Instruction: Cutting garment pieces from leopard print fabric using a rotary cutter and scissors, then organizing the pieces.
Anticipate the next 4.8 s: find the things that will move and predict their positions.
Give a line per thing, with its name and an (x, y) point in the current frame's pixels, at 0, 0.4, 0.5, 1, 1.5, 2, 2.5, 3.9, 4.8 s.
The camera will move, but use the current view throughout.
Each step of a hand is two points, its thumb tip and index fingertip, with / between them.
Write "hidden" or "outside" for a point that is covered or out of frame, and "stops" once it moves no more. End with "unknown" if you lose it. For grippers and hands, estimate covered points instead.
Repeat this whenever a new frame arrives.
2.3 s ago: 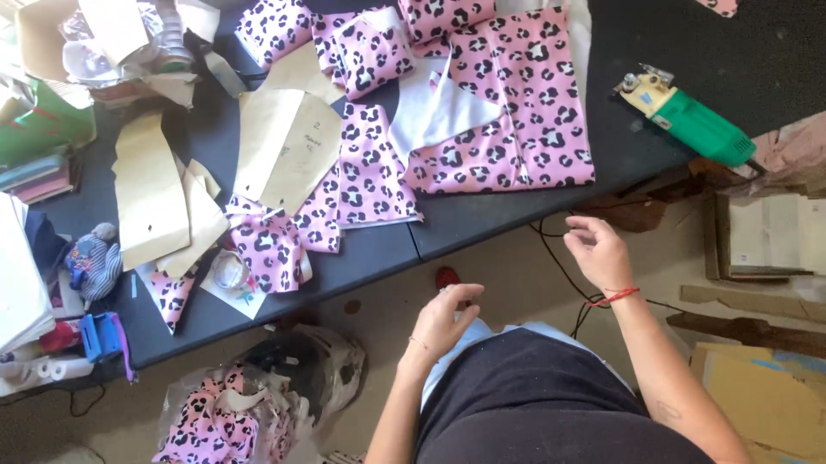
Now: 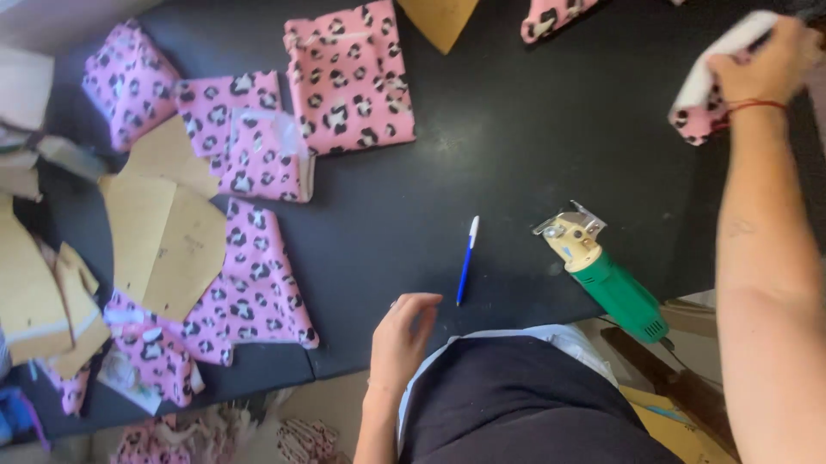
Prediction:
green electric rotary cutter: (601, 275) (601, 275) (601, 275) (601, 275) (599, 269) (510, 350) (487, 338) (502, 290) (576, 332)
blue pen with white cap: (466, 260) (464, 244) (420, 251) (322, 270) (328, 274) stops
small pink leopard fabric piece: (714, 85) (662, 98) (620, 103) (425, 261) (425, 261) (418, 266) (411, 268) (398, 269) (448, 249)
left hand: (432, 309)/(440, 300) (450, 277)/(432, 273) (417, 280)/(402, 284) (319, 302)/(307, 297) (388, 308)/(379, 316) (398, 319)/(390, 318) (391, 318)/(383, 321) (330, 335)/(331, 322) (432, 308)/(436, 290)
right hand: (716, 53)/(750, 24) (648, 92)/(660, 73) (620, 108)/(627, 91) (487, 290)/(491, 273) (553, 291)/(570, 275) (457, 384)/(477, 347) (425, 367)/(456, 338) (439, 340)/(449, 311) (524, 357)/(543, 337)

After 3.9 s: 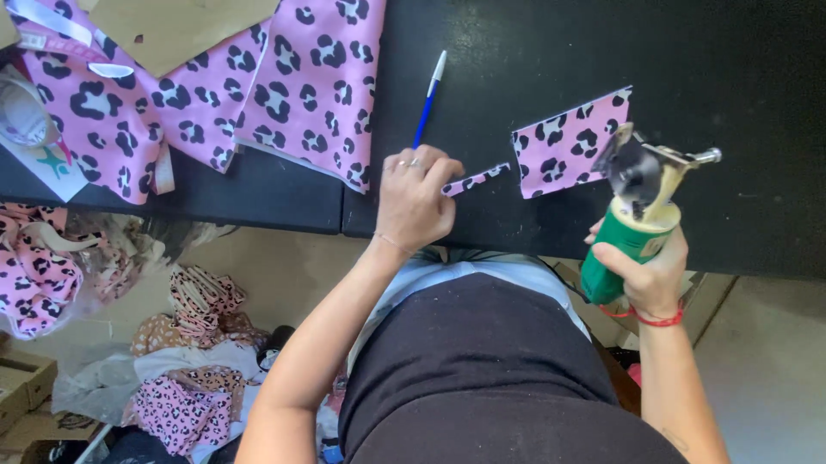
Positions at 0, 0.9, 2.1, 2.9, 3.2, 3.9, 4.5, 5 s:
green electric rotary cutter: (634, 219) (673, 285) (631, 261) (641, 215) (646, 212) (657, 178) (653, 258) (731, 266)
small pink leopard fabric piece: (568, 144) (624, 147) (616, 146) (603, 139) (608, 139) (598, 142) (608, 142) (602, 135)
left hand: (446, 192)/(463, 175) (576, 208)/(575, 190) (569, 206)/(592, 198) (569, 209)/(586, 199) (601, 162)/(614, 96) (598, 170)/(614, 91) (589, 171)/(608, 89) (579, 153)/(615, 80)
right hand: (593, 247)/(617, 218) (647, 294)/(666, 281) (604, 253)/(631, 248) (610, 206)/(639, 203) (622, 205)/(636, 193) (630, 175)/(642, 170) (626, 274)/(643, 256) (686, 268)/(738, 272)

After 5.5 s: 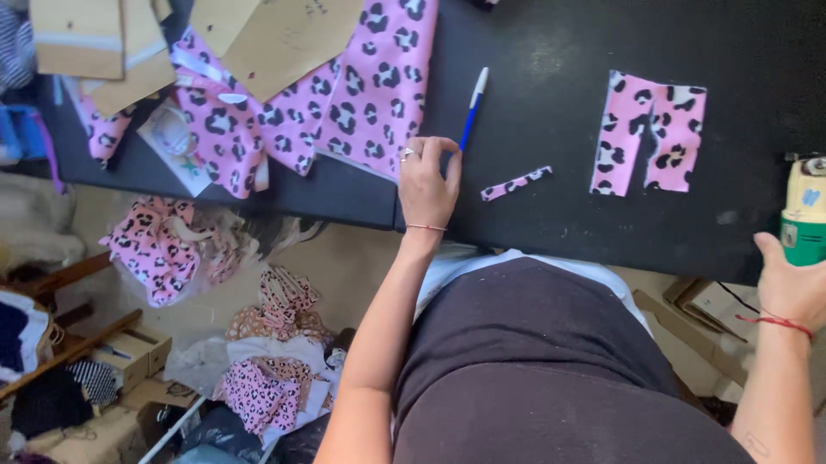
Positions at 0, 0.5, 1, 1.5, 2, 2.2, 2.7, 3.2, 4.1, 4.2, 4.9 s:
green electric rotary cutter: (807, 217) hidden hidden hidden (825, 223) stops
orange-handled scissors: hidden hidden hidden hidden (177, 150) (380, 125) (690, 163) (774, 168) (729, 171) (706, 165) (668, 154)
small pink leopard fabric piece: (649, 131) (649, 131) (649, 131) (649, 131) (649, 131) (649, 131) (649, 131) (649, 131) (637, 125) (633, 131) (638, 131)
left hand: (453, 154)/(451, 149) (274, 164)/(267, 159) (175, 132)/(169, 107) (193, 87)/(166, 100) (195, 162)/(195, 154) (383, 147)/(391, 147) (735, 168)/(754, 182) (724, 117)/(710, 103) (649, 102)/(632, 105) (635, 112)/(623, 115) (649, 124)/(639, 124)
right hand: (758, 235)/(799, 263) (639, 171)/(663, 176) (523, 168)/(528, 138) (495, 174)/(503, 145) (482, 188)/(468, 182) (453, 184)/(432, 190) (699, 214)/(652, 211) (774, 221)/(740, 203) (754, 195)/(690, 199) (724, 195)/(677, 188) (664, 192)/(654, 161)

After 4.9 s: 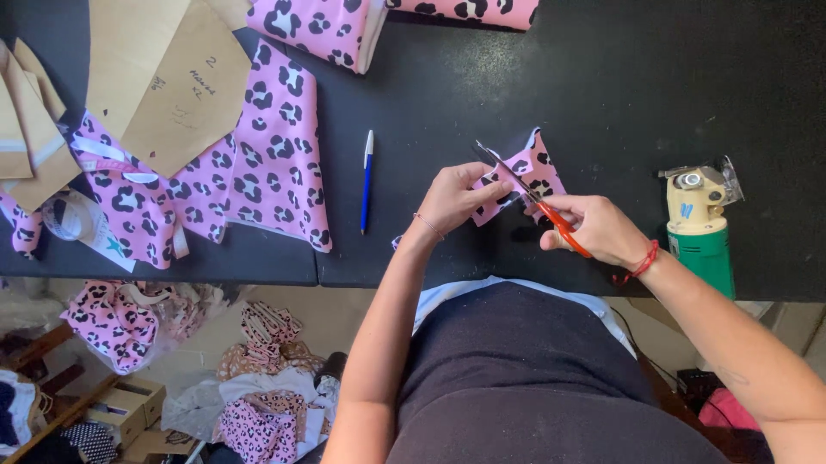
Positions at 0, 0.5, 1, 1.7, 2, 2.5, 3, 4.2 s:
orange-handled scissors: (539, 204) (548, 199) (595, 196) (619, 197) (619, 201) (617, 200) (618, 268) (574, 272)
small pink leopard fabric piece: (519, 178) (528, 164) (537, 172) (537, 172) (537, 172) (537, 172) (537, 172) (536, 195)
leopard fabric band: hidden (478, 187) outside outside outside outside hidden hidden
left hand: (508, 185)/(505, 183) (493, 163)/(493, 170) outside outside outside outside (484, 156)/(485, 154) (545, 229)/(529, 226)
right hand: (535, 243)/(534, 207) (540, 249)/(538, 202) (589, 235)/(572, 201) (598, 241)/(595, 201) (600, 241)/(594, 207) (595, 240)/(591, 210) (609, 302)/(602, 292) (560, 298)/(561, 273)

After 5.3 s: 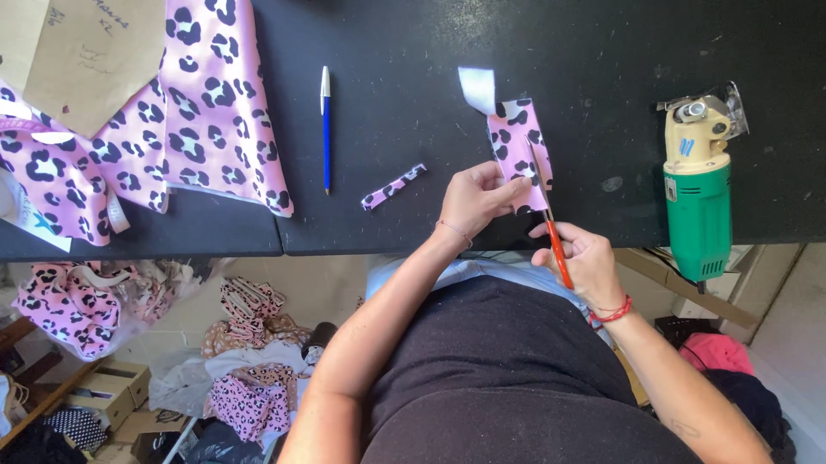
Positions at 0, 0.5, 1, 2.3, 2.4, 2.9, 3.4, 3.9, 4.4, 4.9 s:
orange-handled scissors: (550, 219) (547, 209) (541, 208) (548, 212) (544, 206) (537, 195) (559, 160) (641, 110) (606, 110) (372, 297)
small pink leopard fabric piece: (516, 148) (522, 146) (516, 150) (499, 128) (507, 135) (514, 138) (514, 138) (514, 138) (520, 158) (365, 229)
thin leopard fabric strip: (394, 187) (394, 187) (394, 187) (394, 187) (394, 187) (394, 187) (394, 187) (394, 187) (394, 187) (324, 204)
narrow leopard fabric band: hidden hidden hidden hidden hidden (468, 180) (459, 83) outside hidden hidden
left hand: (530, 180)/(518, 185) (522, 166)/(512, 160) (518, 153)/(510, 153) (495, 148)/(487, 149) (500, 160)/(491, 161) (494, 164)/(488, 163) (473, 82)/(449, 63) outside (505, 165)/(481, 152) (318, 253)/(308, 251)
right hand: (531, 254)/(538, 230) (529, 241)/(535, 219) (520, 240)/(529, 218) (546, 249)/(534, 216) (544, 251)/(532, 213) (531, 250)/(528, 203) (533, 237)/(535, 181) (598, 183)/(614, 151) (596, 166)/(608, 129) (392, 186)/(382, 161)

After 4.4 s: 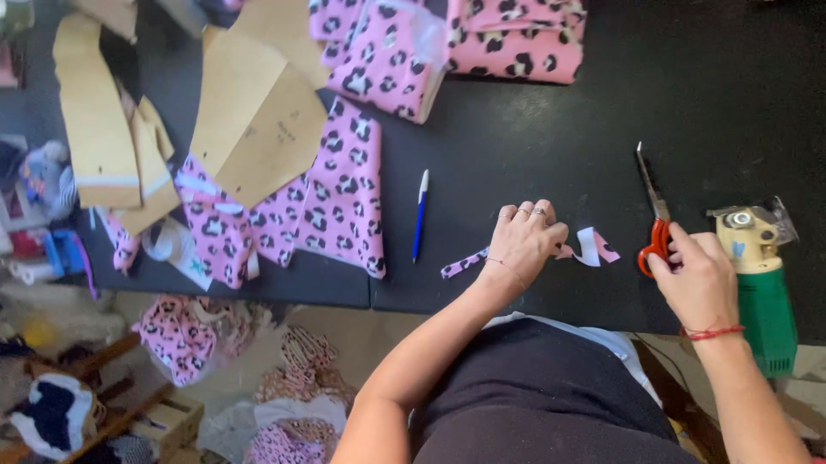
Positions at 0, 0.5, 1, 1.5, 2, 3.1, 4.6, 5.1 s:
orange-handled scissors: (659, 219) (480, 346) (480, 346) (480, 346) hidden hidden hidden hidden
small pink leopard fabric piece: (585, 246) (449, 294) hidden hidden hidden hidden hidden hidden
thin leopard fabric strip: (465, 263) (419, 269) hidden hidden hidden hidden hidden hidden
folded pink leopard fabric stack: (516, 40) (516, 40) (516, 40) (516, 40) outside outside hidden hidden
left hand: (572, 252)/(552, 240) (412, 310)/(405, 308) (146, 383)/(143, 396) (171, 325)/(169, 330) (435, 107)/(437, 85) outside (128, 364)/(128, 360) (100, 361)/(107, 358)
right hand: (655, 257)/(664, 228) (480, 262)/(474, 243) (379, 282)/(379, 262) (415, 273)/(408, 264) (494, 46)/(483, 19) (608, 89)/(610, 73) (115, 381)/(115, 368) (116, 368)/(122, 358)

